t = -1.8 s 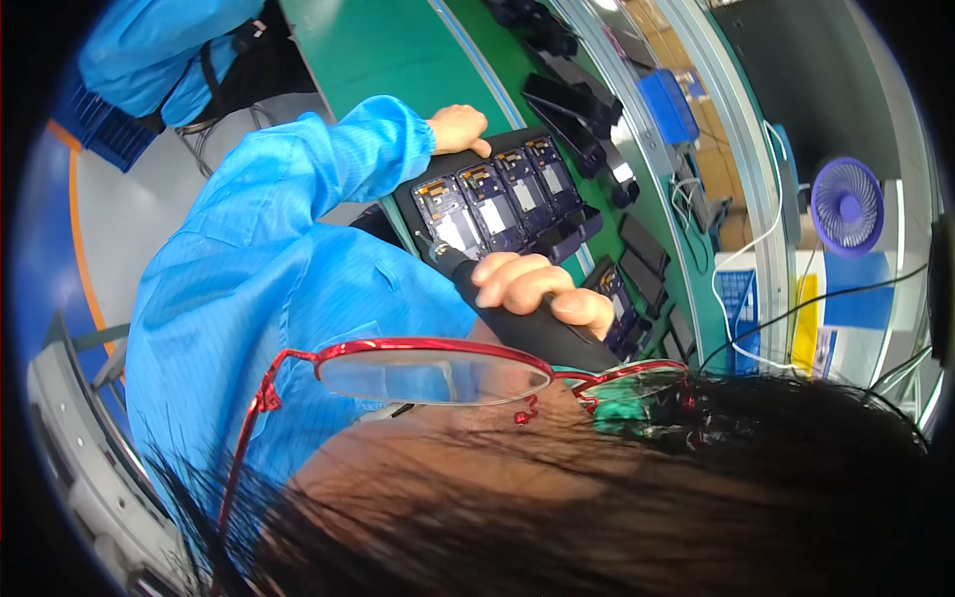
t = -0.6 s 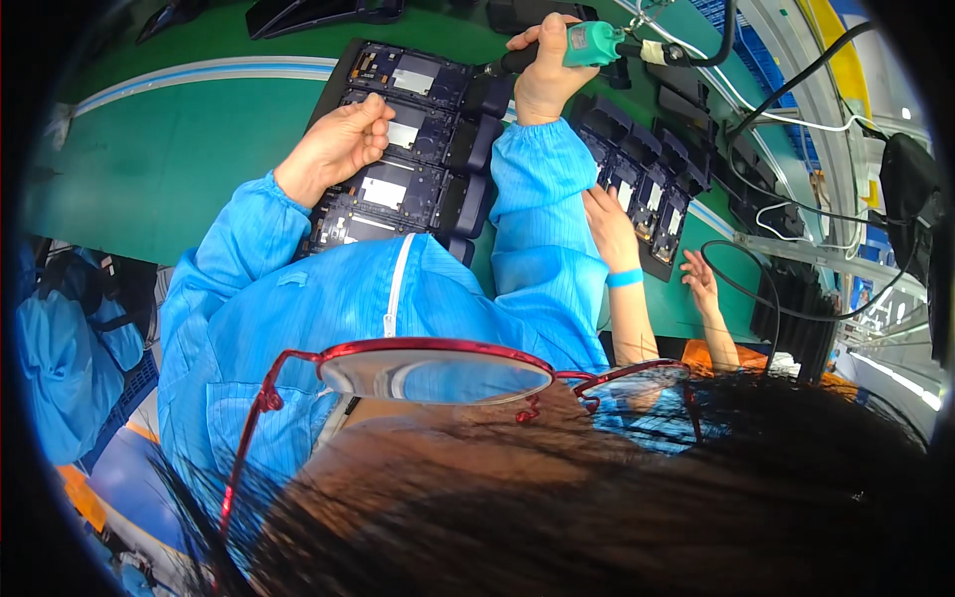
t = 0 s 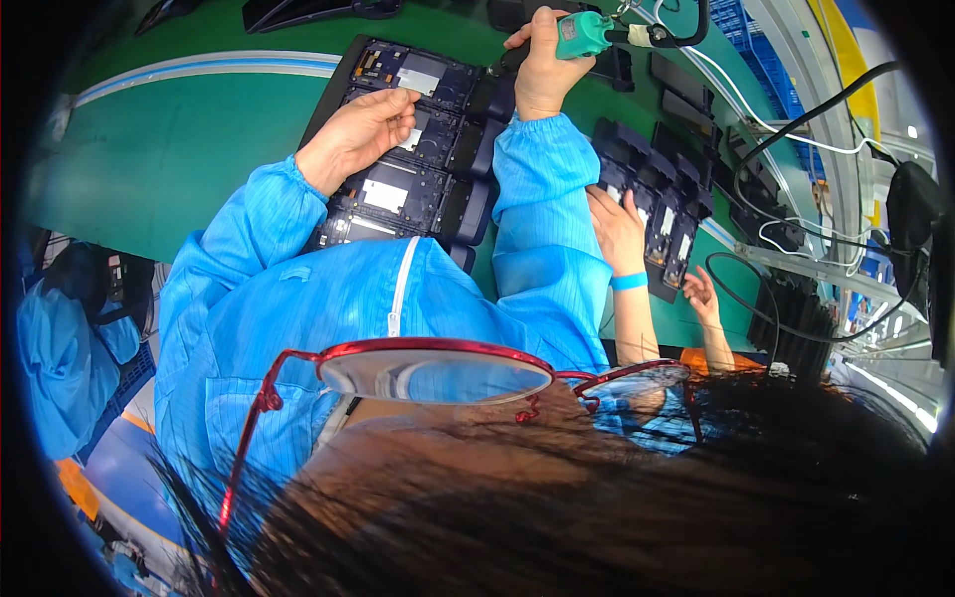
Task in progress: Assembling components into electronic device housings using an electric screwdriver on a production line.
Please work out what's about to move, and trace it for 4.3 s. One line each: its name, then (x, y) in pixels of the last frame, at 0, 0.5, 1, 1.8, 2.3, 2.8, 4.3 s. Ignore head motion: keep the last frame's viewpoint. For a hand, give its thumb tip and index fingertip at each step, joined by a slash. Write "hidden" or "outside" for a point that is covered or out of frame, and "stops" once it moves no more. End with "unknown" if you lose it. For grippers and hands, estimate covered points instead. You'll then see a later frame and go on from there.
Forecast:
green and black electric screwdriver: (552, 43) (536, 41) (573, 74) (558, 54) (560, 53) (558, 41) (544, 41)
left hand: (402, 89)/(417, 97) (404, 94)/(414, 103) (446, 99)/(451, 105) (454, 67)/(455, 85) (448, 62)/(450, 85) (444, 58)/(459, 73) (419, 53)/(431, 83)
right hand: (547, 10)/(548, 15) (511, 15)/(518, 22) (557, 36)/(567, 32) (639, 12)/(597, 3) (654, 25)/(603, 6) (645, 16)/outside (601, 24)/outside

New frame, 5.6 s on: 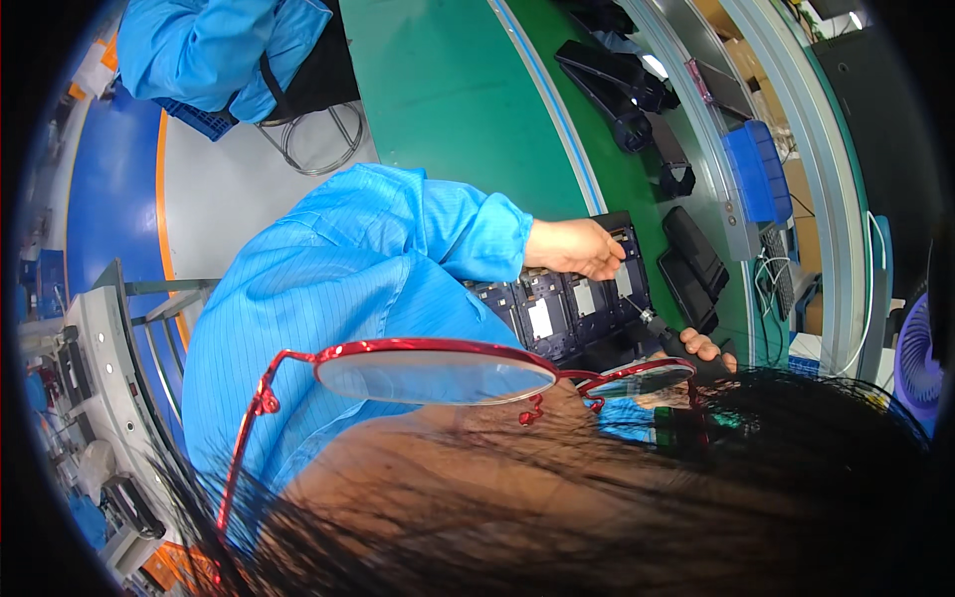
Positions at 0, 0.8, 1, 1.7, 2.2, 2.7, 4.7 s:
green and black electric screwdriver: (683, 357) (680, 376) (683, 391) (697, 404) (704, 377) (694, 368) (699, 359)
left hand: (614, 254)/(619, 257) (609, 241)/(614, 249) (600, 275)/(615, 273) (621, 259)/(605, 274) (619, 272)/(604, 283) (621, 268)/(604, 282) (620, 275)/(603, 294)
right hand: (732, 390)/(728, 360) (734, 399)/(725, 371) (722, 398)/(716, 376) (723, 402)/(721, 386) (732, 366)/(728, 357) (712, 350)/(710, 345) (725, 368)/(721, 338)

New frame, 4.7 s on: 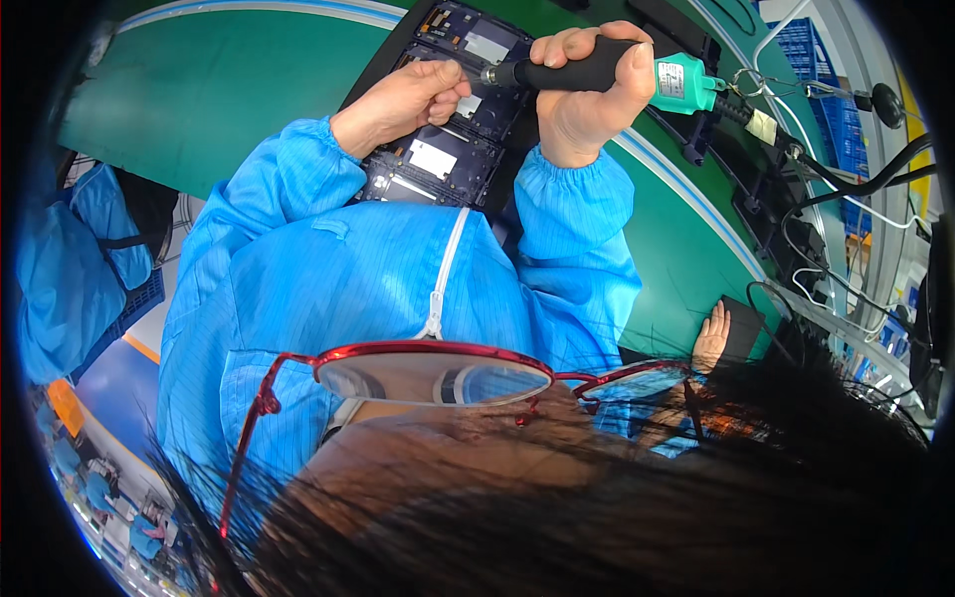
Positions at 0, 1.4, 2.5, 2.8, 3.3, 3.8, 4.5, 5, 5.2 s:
green and black electric screwdriver: (603, 72) hidden (586, 137) (578, 126) (560, 145) (588, 111) (584, 109) (591, 111) (598, 119)
left hand: (459, 63)/(464, 93) (463, 65)/(466, 98) (463, 71)/(477, 84) (465, 71)/(479, 72) (499, 115)/(503, 128) (497, 110)/(498, 125) (496, 103)/(501, 127) (495, 111)/(489, 124) (491, 115)/(490, 127)

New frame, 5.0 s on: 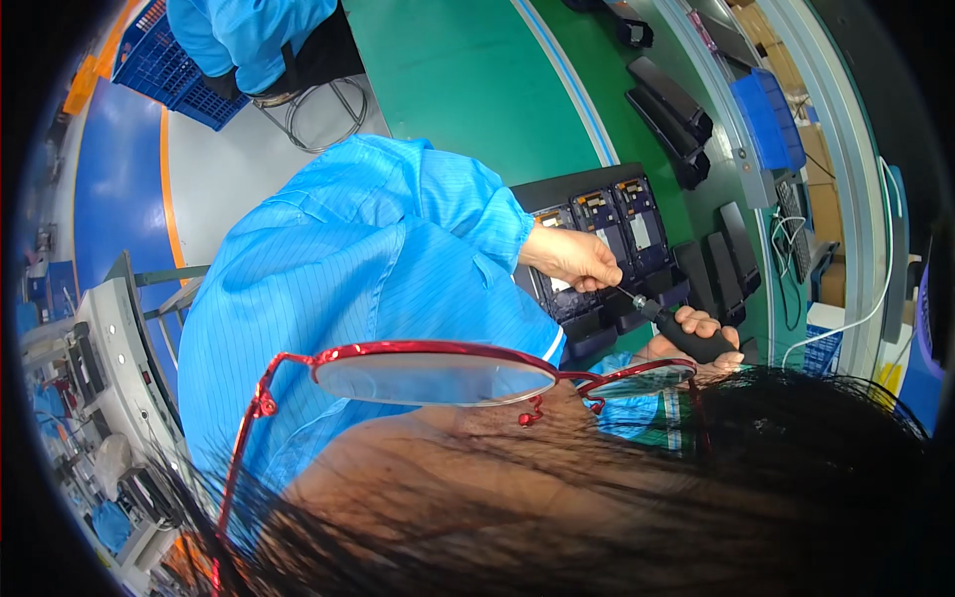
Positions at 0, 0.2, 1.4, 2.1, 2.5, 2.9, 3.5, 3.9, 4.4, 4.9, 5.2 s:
green and black electric screwdriver: (692, 337) (693, 344) (718, 351) (713, 363) (682, 404) (658, 400) (639, 407) (630, 386) (621, 364) (642, 437) (577, 497)
left hand: (621, 282)/(608, 286) (618, 282)/(608, 289) (627, 266)/(611, 286) (630, 261)/(617, 287) (627, 275)/(614, 292) (627, 273)/(616, 289) (484, 390)/(461, 370) (482, 383)/(461, 364) (474, 378)/(454, 360) (484, 404)/(476, 366) (406, 446)/(396, 395)
right hand: (739, 364)/(730, 333) (737, 364)/(726, 335) (751, 362)/(741, 325) (749, 370)/(740, 344) (720, 418)/(719, 386) (686, 400)/(689, 373) (655, 389)/(661, 369) (641, 366)/(649, 349) (617, 338)/(624, 329) (652, 449)/(672, 406) (560, 543)/(559, 467)

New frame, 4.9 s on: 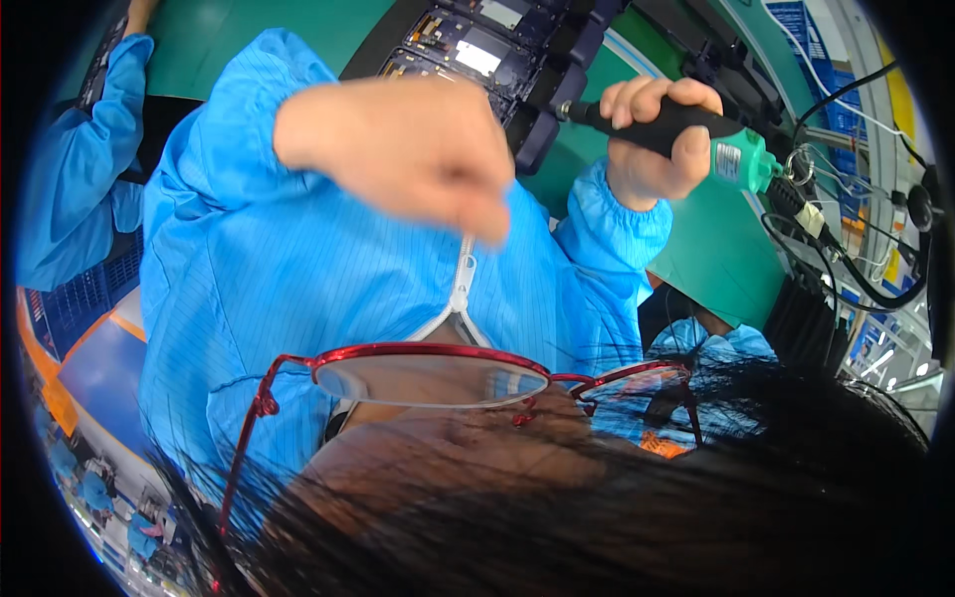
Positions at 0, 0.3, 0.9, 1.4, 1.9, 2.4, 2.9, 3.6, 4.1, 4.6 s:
green and black electric screwdriver: (675, 134) (656, 244) (628, 164) (594, 111) stops
left hand: (483, 224)/(450, 195) (449, 328)/(408, 289) (396, 409)/(377, 351) (427, 296)/(393, 262) (355, 160)/(328, 180) (349, 147)/(340, 148) (366, 152)/(362, 143) (337, 119)/(330, 122) (491, 126)/(481, 114) (541, 152)/(530, 138)
right hand: (698, 146)/(681, 89) (679, 317)/(610, 226) (649, 148)/(636, 114) (573, 184)/(590, 174) (500, 265)/(500, 259) (476, 209)/(483, 209) (505, 185)/(511, 185) (575, 246)/(587, 238) (638, 299)/(646, 275) (584, 280)/(597, 272)

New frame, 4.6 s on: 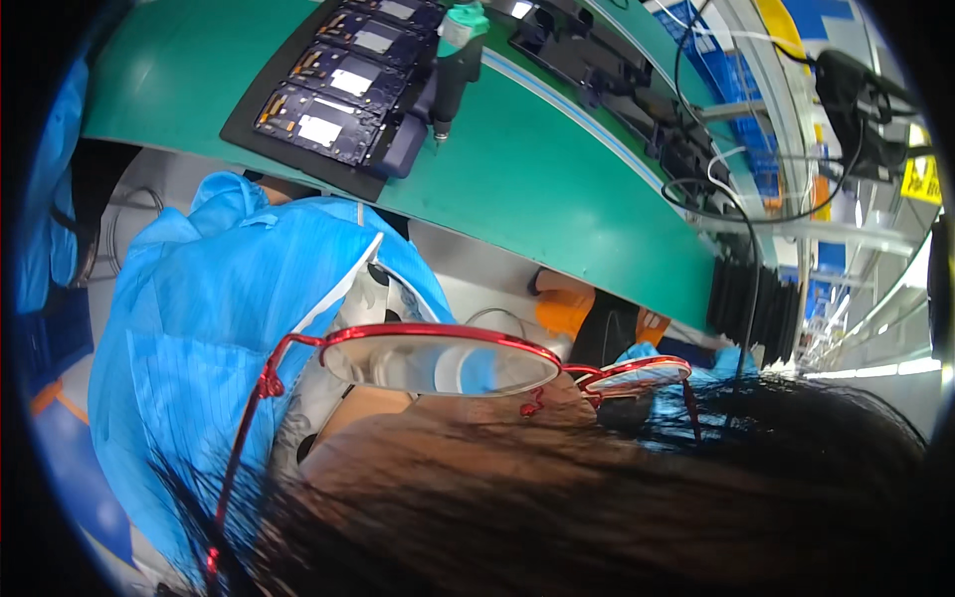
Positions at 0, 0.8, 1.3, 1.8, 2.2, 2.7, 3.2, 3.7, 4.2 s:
green and black electric screwdriver: (455, 67) (455, 67) (455, 67) (455, 67) (474, 51) (656, 240) (525, 92) outside outside
black tray of four device housings: (358, 63) (358, 63) (358, 63) (353, 68) (371, 65) (506, 156) (511, 149) stops
left hand: (423, 171)/(413, 165) (334, 181)/(327, 182) (240, 49)/(216, 81) (313, 36)/(276, 44) (325, 34)/(293, 44) (468, 103)/(434, 97) (438, 90)/(423, 105) (333, 37)/(342, 47) (303, 9)/(317, 15)
right hand: (507, 313)/(520, 303) (479, 302)/(483, 294) (519, 295)/(518, 291) (506, 209)/(497, 200) (450, 80)/(465, 80) (627, 230)/(640, 224) (521, 116)/(523, 113) outside outside

